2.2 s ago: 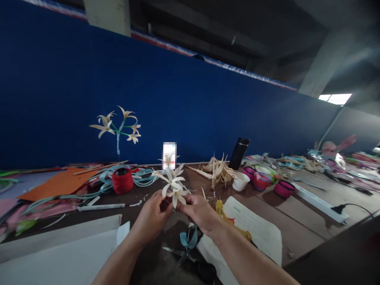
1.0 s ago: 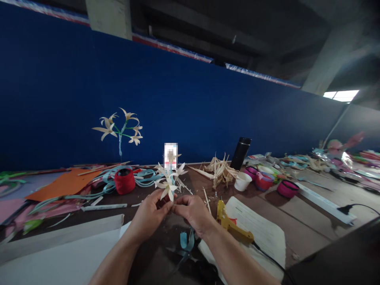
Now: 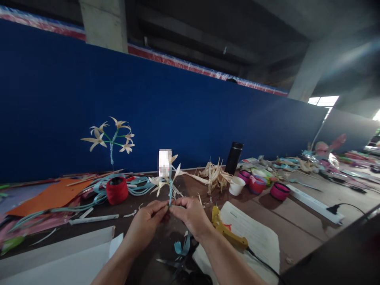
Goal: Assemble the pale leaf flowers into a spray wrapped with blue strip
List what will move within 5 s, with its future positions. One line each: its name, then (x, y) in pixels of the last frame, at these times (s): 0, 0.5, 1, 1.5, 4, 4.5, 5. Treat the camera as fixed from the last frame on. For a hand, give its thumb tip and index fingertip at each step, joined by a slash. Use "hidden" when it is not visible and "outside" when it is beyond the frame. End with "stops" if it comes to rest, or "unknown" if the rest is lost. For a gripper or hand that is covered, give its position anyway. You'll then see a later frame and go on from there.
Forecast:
pale flower spray wrapped with blue strip: (170, 183) (170, 183) (170, 184) (163, 186) (148, 183) stops
left hand: (169, 206)/(175, 204) (171, 206)/(173, 205) (171, 208)/(174, 209) (165, 205)/(168, 208) (159, 201)/(161, 201) stops
right hand: (170, 208)/(169, 210) (173, 208)/(169, 210) (176, 212)/(171, 214) (177, 209)/(173, 207) (206, 170)/(207, 168) unknown

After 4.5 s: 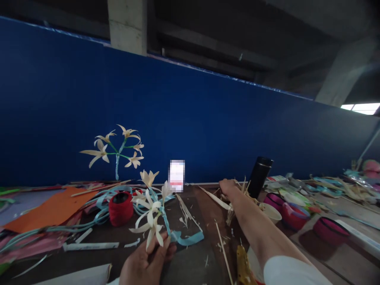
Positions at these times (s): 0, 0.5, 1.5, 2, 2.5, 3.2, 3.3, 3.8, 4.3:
pale flower spray wrapped with blue strip: (157, 206) (157, 204) (156, 205) (162, 207) (165, 207) (170, 209) (170, 209) (171, 210) (174, 212)
black-handled scissors: hidden hidden (222, 160) outside outside outside outside outside outside
left hand: (170, 239)/(171, 235) (171, 238)/(171, 233) (169, 237)/(169, 234) (173, 244)/(172, 239) (174, 247)/(174, 241) (176, 258)/(174, 245) (176, 259)/(174, 245) (178, 260)/(176, 249) (182, 262)/(179, 251)

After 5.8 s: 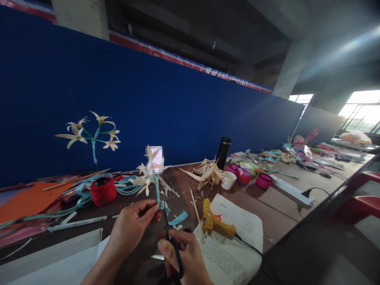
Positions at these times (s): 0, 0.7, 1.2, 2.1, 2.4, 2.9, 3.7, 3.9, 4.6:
black-handled scissors: (168, 235) (172, 232) (171, 232) (173, 235) (175, 234) (172, 232) (172, 232) (171, 231) (179, 238)
right hand: (161, 242)/(158, 247) (166, 234)/(173, 255) (163, 238)/(159, 246) (167, 240)/(164, 252) (166, 242)/(173, 257) (164, 241)/(160, 249) (162, 243)/(164, 252) (163, 239)/(166, 252) (169, 276)/(175, 243)

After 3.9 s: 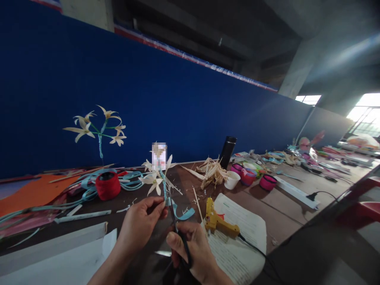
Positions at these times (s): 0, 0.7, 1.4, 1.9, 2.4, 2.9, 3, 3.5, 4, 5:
pale flower spray wrapped with blue strip: (161, 175) (156, 175) (158, 176) (140, 175) (159, 180) (165, 183) (163, 181) (156, 177) (162, 176) (156, 176)
black-handled scissors: (176, 229) (184, 236) (187, 212) (192, 203) (171, 218) (172, 224) (167, 222) (172, 213) (175, 218) (181, 237)
left hand: (167, 203)/(167, 201) (161, 199)/(161, 199) (166, 201)/(167, 201) (153, 196)/(152, 194) (167, 203)/(169, 201) (167, 207)/(171, 206) (164, 207)/(168, 205) (164, 200)/(164, 200) (170, 205)/(171, 204) (161, 200)/(163, 199)
right hand: (168, 236)/(170, 249) (174, 273)/(179, 241) (191, 216)/(192, 202) (188, 216)/(199, 209) (180, 215)/(175, 216) (180, 219)/(175, 217) (180, 227)/(170, 222) (179, 210)/(174, 214) (184, 226)/(174, 220) (187, 244)/(172, 243)

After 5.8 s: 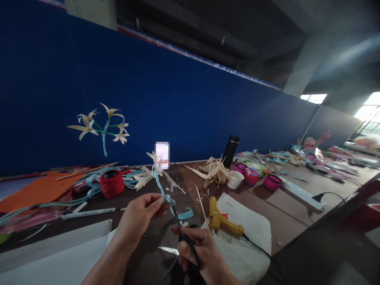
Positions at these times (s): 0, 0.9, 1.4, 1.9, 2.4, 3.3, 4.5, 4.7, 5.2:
right hand: (178, 246)/(172, 234) (175, 231)/(166, 226) (174, 240)/(171, 246) (175, 238)/(174, 246) (176, 237)/(191, 256) (174, 240)/(173, 244) (179, 244)/(178, 247) (180, 241)/(179, 246) (185, 245)/(181, 250)

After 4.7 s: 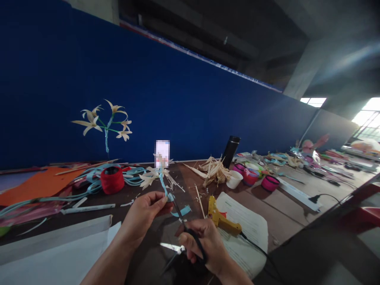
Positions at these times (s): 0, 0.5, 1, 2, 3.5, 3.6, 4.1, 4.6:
pale flower spray wrapped with blue strip: (160, 175) (162, 175) (163, 175) (164, 175) (167, 176) stops
left hand: (171, 197)/(170, 200) (171, 197)/(170, 201) (172, 199)/(170, 202) (174, 199)/(171, 201) (176, 201)/(173, 203) stops
right hand: (180, 238)/(179, 242) (185, 241)/(181, 246) (182, 242)/(187, 248) (180, 233)/(192, 246) (178, 233)/(190, 245) (179, 233)/(183, 244) (179, 231)/(180, 240) (181, 230)/(179, 240)

